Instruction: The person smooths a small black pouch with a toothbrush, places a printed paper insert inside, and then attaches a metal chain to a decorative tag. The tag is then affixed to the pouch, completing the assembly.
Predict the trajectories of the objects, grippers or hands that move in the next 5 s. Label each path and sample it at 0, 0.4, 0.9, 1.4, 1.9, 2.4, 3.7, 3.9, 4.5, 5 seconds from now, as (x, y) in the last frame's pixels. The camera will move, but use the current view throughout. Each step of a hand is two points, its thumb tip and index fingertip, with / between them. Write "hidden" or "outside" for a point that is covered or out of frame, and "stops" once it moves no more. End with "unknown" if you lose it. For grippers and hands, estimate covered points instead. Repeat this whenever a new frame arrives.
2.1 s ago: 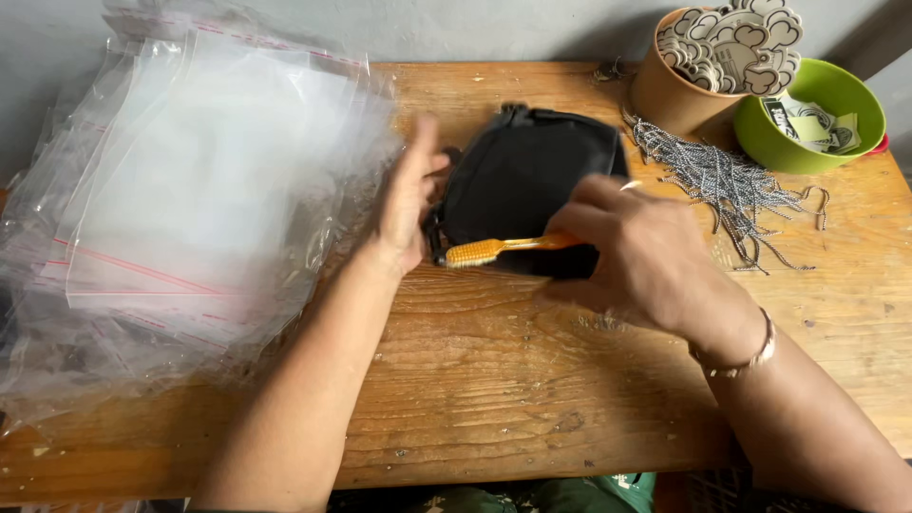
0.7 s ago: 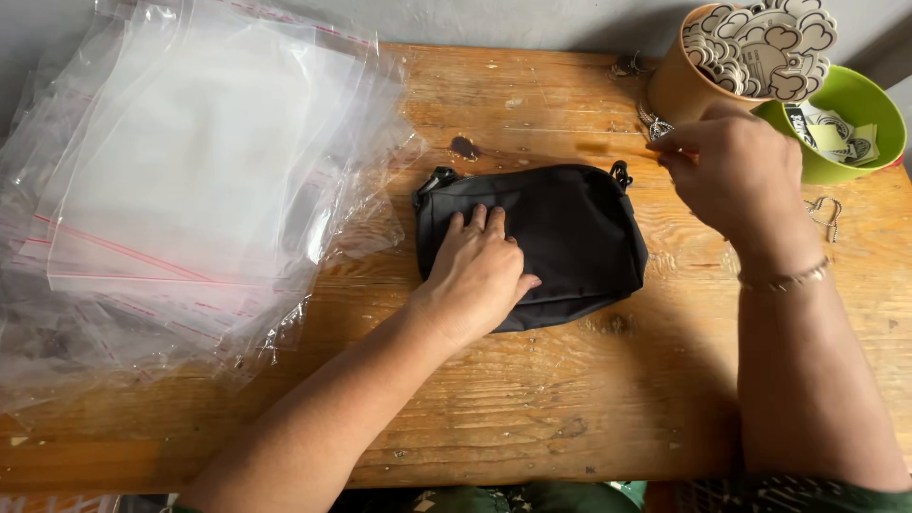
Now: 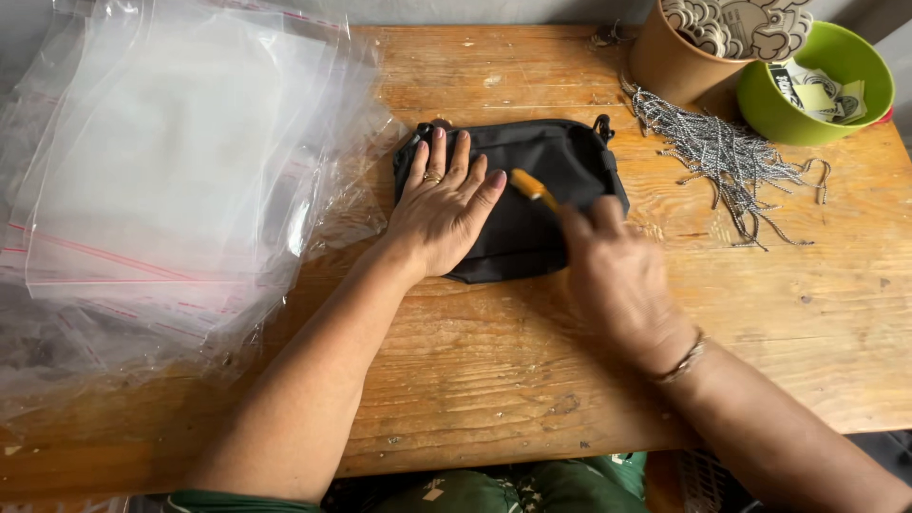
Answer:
small black pouch: (510, 200) (512, 197) (507, 192) (504, 197) (521, 205) (525, 218) (490, 197) (487, 182) (480, 172) (478, 172)
orange toothbrush: (563, 214) (628, 184) (582, 191) (553, 155) (644, 124) (575, 96) (580, 184) (622, 161) (566, 241) (638, 139)
left hand: (506, 181)/(482, 161) (513, 185)/(479, 158) (503, 193)/(475, 154) (522, 217)/(473, 155) (525, 228)/(498, 164) (528, 262)/(567, 237) (517, 188)/(491, 164) (478, 190)/(470, 158) (472, 184)/(456, 150) (475, 184)/(457, 148)
right hand: (583, 247)/(561, 216) (642, 196)/(632, 187) (590, 205)/(568, 198) (550, 162)/(545, 165) (652, 130)/(650, 121) (564, 98)/(558, 92) (585, 189)/(582, 177) (627, 173)/(624, 159) (573, 240)/(570, 241) (642, 145)/(644, 132)

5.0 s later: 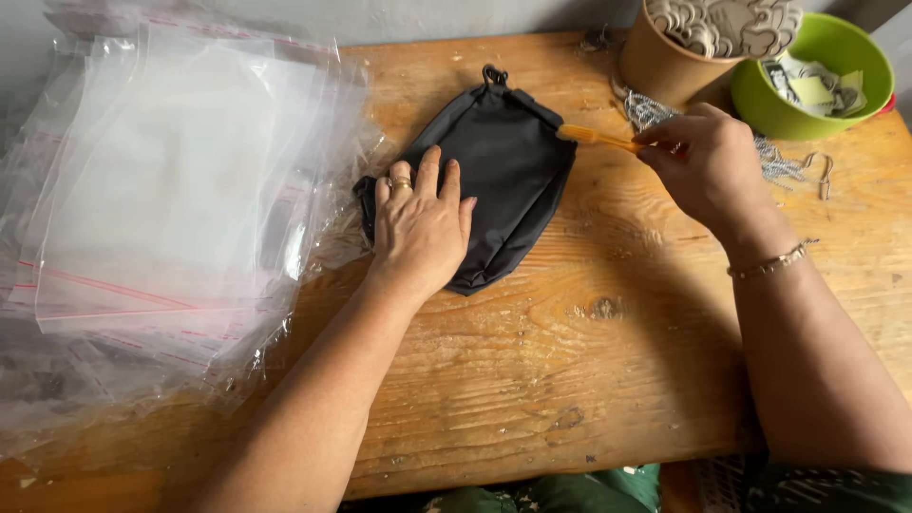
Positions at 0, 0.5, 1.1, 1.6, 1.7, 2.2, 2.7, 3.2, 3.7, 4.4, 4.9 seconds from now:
small black pouch: (473, 187) (483, 192) (479, 194) (480, 191) (480, 191) (478, 194) (480, 188) (480, 190) (477, 195) (491, 194) (483, 187)
orange toothbrush: (633, 145) (548, 89) (602, 104) (616, 177) (613, 160) (599, 159) (532, 172) (475, 187) (494, 217) (522, 262) (539, 251)
left hand: (471, 199)/(452, 164) (472, 214)/(483, 169) (471, 210)/(483, 171) (471, 212)/(484, 171) (476, 202)/(485, 171) (458, 176)/(434, 122) (455, 185)/(408, 108) (459, 194)/(398, 105) (468, 191)/(405, 105) (473, 179)/(449, 115) (477, 172)/(482, 172)
right hand: (638, 152)/(638, 138) (545, 88)/(537, 88) (618, 91)/(596, 107) (632, 181)/(625, 177) (624, 165)/(616, 155) (607, 169)/(606, 160) (547, 171)/(546, 167) (474, 189)/(470, 181) (526, 129)/(515, 124) (531, 282)/(524, 268) (544, 274)/(547, 260)

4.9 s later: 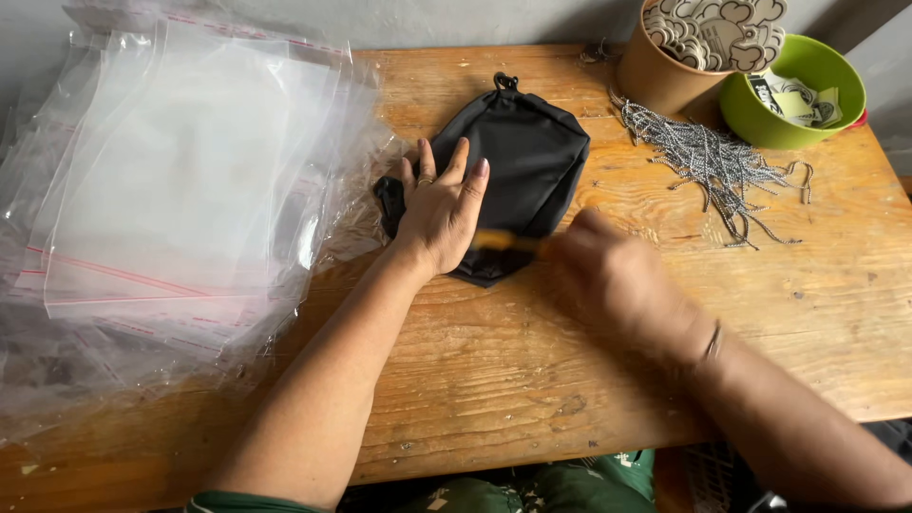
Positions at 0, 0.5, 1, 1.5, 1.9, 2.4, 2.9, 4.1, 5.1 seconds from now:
small black pouch: (487, 185) (481, 185) (483, 181) (483, 182) (487, 188) (494, 194) (498, 209) (495, 241) (482, 241)
orange toothbrush: (542, 247) (627, 153) (623, 139) (558, 213) (561, 209) (630, 148) (597, 173) (646, 139) (551, 165)
left hand: (485, 169)/(486, 172) (497, 177)/(486, 174) (464, 171)/(466, 152) (479, 169)/(467, 153) (485, 179)/(467, 149) (470, 190)/(418, 152) (463, 180)/(443, 171) (461, 201)/(438, 171) (542, 239)/(515, 189)
right hand: (546, 269)/(549, 256) (636, 166)/(634, 155) (628, 149)/(633, 141) (575, 219)/(560, 207) (573, 218)/(562, 209) (598, 170)/(603, 160) (582, 195)/(589, 170) (653, 146)/(645, 136) (565, 166)/(552, 170)

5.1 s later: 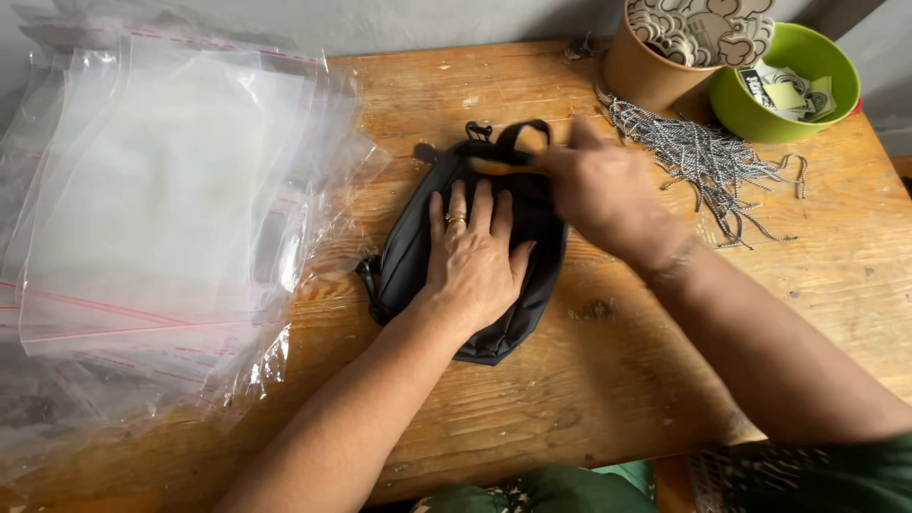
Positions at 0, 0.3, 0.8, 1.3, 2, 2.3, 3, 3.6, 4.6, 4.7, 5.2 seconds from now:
small black pouch: (470, 251) (472, 250) (473, 247) (477, 246) (476, 248) (477, 246) (497, 185) (473, 208) (486, 218) (488, 215) (490, 208)
orange toothbrush: (537, 171) (545, 166) (578, 193) (618, 214) (610, 184) (619, 169) (666, 158) (562, 208) (490, 192) (460, 209) (474, 187)
left hand: (532, 247)/(502, 196) (533, 250)/(510, 197) (533, 246)/(509, 196) (535, 243)/(512, 194) (526, 226)/(488, 186) (581, 284)/(523, 236) (451, 168)/(433, 186) (544, 266)/(472, 183) (529, 268)/(514, 222) (528, 274)/(519, 238) (533, 270)/(521, 244)
right hand: (552, 172)/(539, 176) (555, 176)/(537, 166) (594, 198)/(577, 186) (630, 220)/(624, 213) (621, 193)/(616, 183) (624, 177)/(622, 164) (677, 168)/(670, 152) (574, 220)/(566, 208) (511, 200)/(491, 193) (475, 208)/(458, 208) (493, 199)/(471, 190)

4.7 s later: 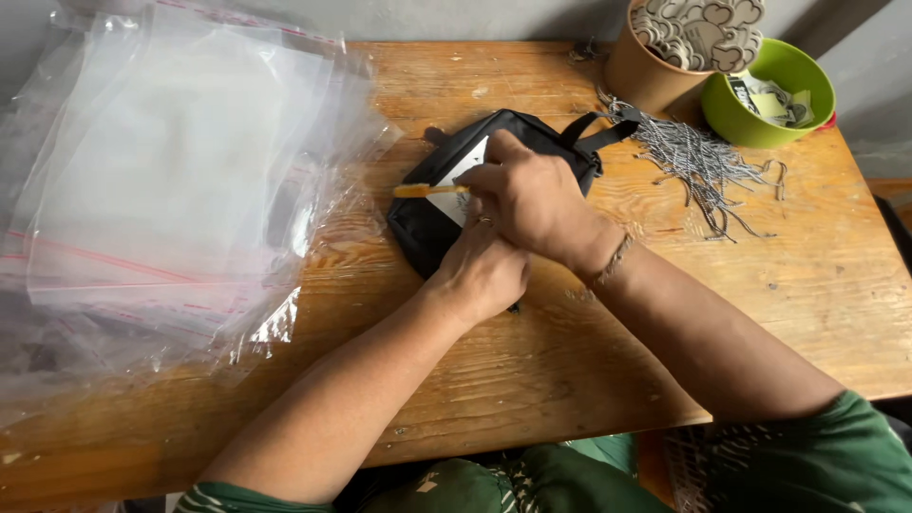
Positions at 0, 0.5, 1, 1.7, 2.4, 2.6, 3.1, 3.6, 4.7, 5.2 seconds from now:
orange toothbrush: (467, 188) (480, 172) (517, 143) (530, 148) (587, 162) (601, 170) (579, 202) (546, 261) (500, 263) (490, 252)
left hand: (527, 257)/(520, 224) (531, 255)/(520, 230) (532, 252)/(526, 211) (534, 249)/(525, 212) (569, 250)/(530, 242) (487, 161)/(476, 162) (473, 164)/(469, 172) (434, 173)/(406, 157) (425, 165)/(425, 163) (426, 168)/(426, 164)
right hand: (482, 188)/(466, 188) (497, 184)/(477, 175) (514, 149)/(516, 139) (551, 164)/(538, 148) (599, 174)/(597, 159) (616, 182)/(611, 166) (592, 214)/(586, 201) (560, 273)/(547, 258) (530, 279)/(509, 278) (513, 266)/(498, 263)

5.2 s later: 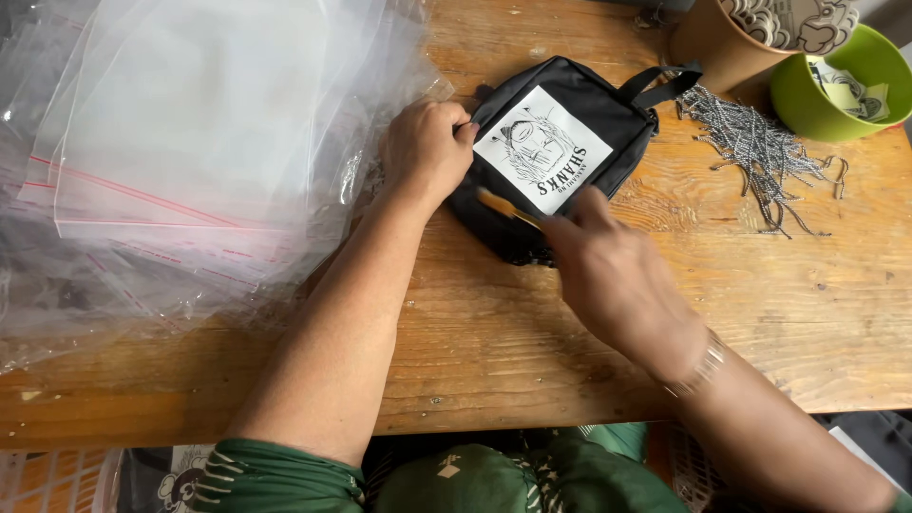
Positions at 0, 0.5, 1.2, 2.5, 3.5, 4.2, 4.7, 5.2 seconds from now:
small black pouch: (546, 157) (548, 157) (546, 158) (537, 157) (538, 156) (533, 163) (524, 243) (523, 232)
orange toothbrush: (540, 225) (544, 228) (582, 249) (746, 160) (649, 105) (661, 165) (669, 206) (626, 136)
left hand: (472, 131)/(470, 126) (472, 125)/(466, 141) (470, 126)/(470, 138) (598, 213)/(535, 126) (581, 246)/(525, 105) (590, 242)/(534, 108) (582, 173)/(518, 119) (559, 156)/(517, 90)
right hand: (564, 243)/(546, 238) (582, 248)/(568, 258) (604, 268)/(598, 263) (731, 166)/(738, 146) (656, 112)/(653, 100) (652, 96)/(639, 80) (661, 213)/(678, 242) (628, 144)/(634, 132)

